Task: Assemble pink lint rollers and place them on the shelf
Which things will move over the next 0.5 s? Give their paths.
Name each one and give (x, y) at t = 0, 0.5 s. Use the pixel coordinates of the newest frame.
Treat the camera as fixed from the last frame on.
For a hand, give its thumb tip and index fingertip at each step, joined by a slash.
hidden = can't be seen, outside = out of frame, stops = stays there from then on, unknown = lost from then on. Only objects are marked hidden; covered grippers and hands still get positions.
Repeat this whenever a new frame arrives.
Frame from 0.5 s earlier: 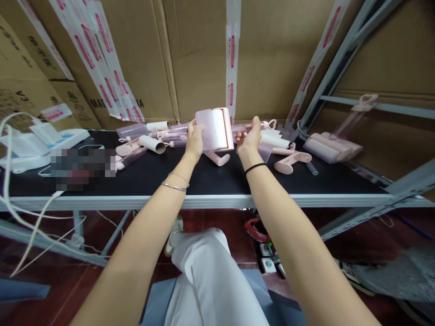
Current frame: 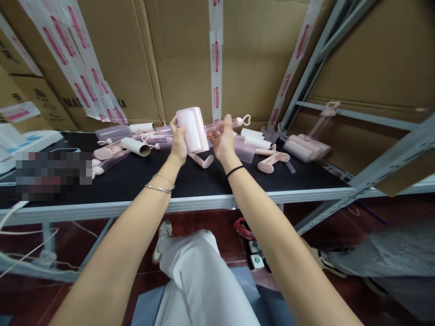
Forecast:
pink lint roller with heart-loop handle: (196, 129) (297, 129)
right hand: (222, 113)/(216, 125) (301, 121)/(312, 121)

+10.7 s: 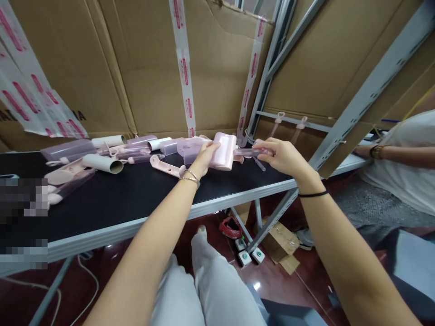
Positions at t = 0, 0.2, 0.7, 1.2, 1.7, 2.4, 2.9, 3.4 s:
pink lint roller with heart-loop handle: (225, 151) (223, 148) (209, 142) (207, 143) (209, 143) (228, 147) (305, 170) (284, 164)
left hand: (220, 142)/(220, 142) (222, 140)/(226, 143) (209, 135)/(212, 133) (197, 131)/(205, 133) (200, 131)/(208, 134) (222, 137)/(231, 140) (227, 147)/(231, 155) (221, 149)/(225, 153)
right hand: (258, 156)/(251, 149) (256, 155)/(250, 147) (269, 125)/(278, 114) (267, 149)/(267, 144) unknown

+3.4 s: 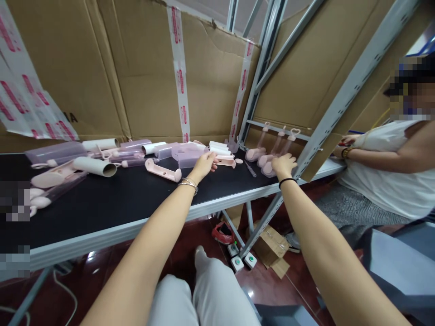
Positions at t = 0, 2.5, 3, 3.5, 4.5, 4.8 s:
white adhesive paper roll: (220, 151) (220, 151) (220, 151) (220, 151) (218, 146) (211, 121)
right hand: (277, 159)/(282, 156) (252, 254)/(255, 256) (249, 253)/(253, 253) (245, 243)/(251, 247) (220, 147)/(224, 142) (209, 131)/(215, 120)

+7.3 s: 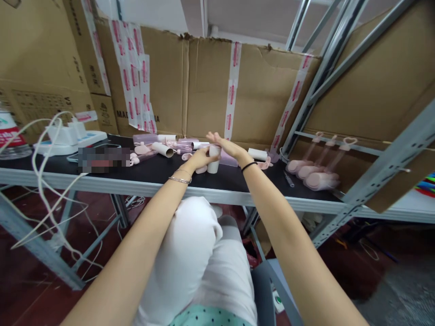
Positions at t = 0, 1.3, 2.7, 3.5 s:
white adhesive paper roll: (214, 158) (215, 160) (210, 140) (210, 150)
round pink end cap: (215, 146) (217, 147) (198, 145) hidden
round pink end cap: hidden hidden (229, 133) (210, 143)
pink roller bracket: (260, 165) hidden (260, 177) (260, 177)
left hand: (222, 159)/(218, 153) (221, 158)/(216, 152) (209, 141)/(202, 137) (219, 161)/(213, 141)

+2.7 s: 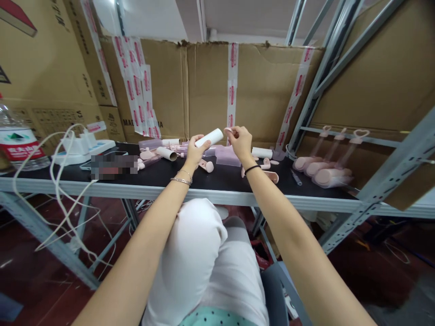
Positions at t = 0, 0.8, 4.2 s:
white adhesive paper roll: (210, 139) (211, 149) (192, 145)
round pink end cap: (198, 145) hidden (200, 155)
round pink end cap: (229, 131) (211, 143) (184, 137)
translucent purple roller cover: (228, 158) hidden (217, 143)
left hand: (210, 141)/(203, 137) (220, 159)/(214, 140) (189, 131)/(186, 137)
right hand: (228, 132)/(225, 133) (218, 154)/(208, 137) (214, 148)/(224, 143)

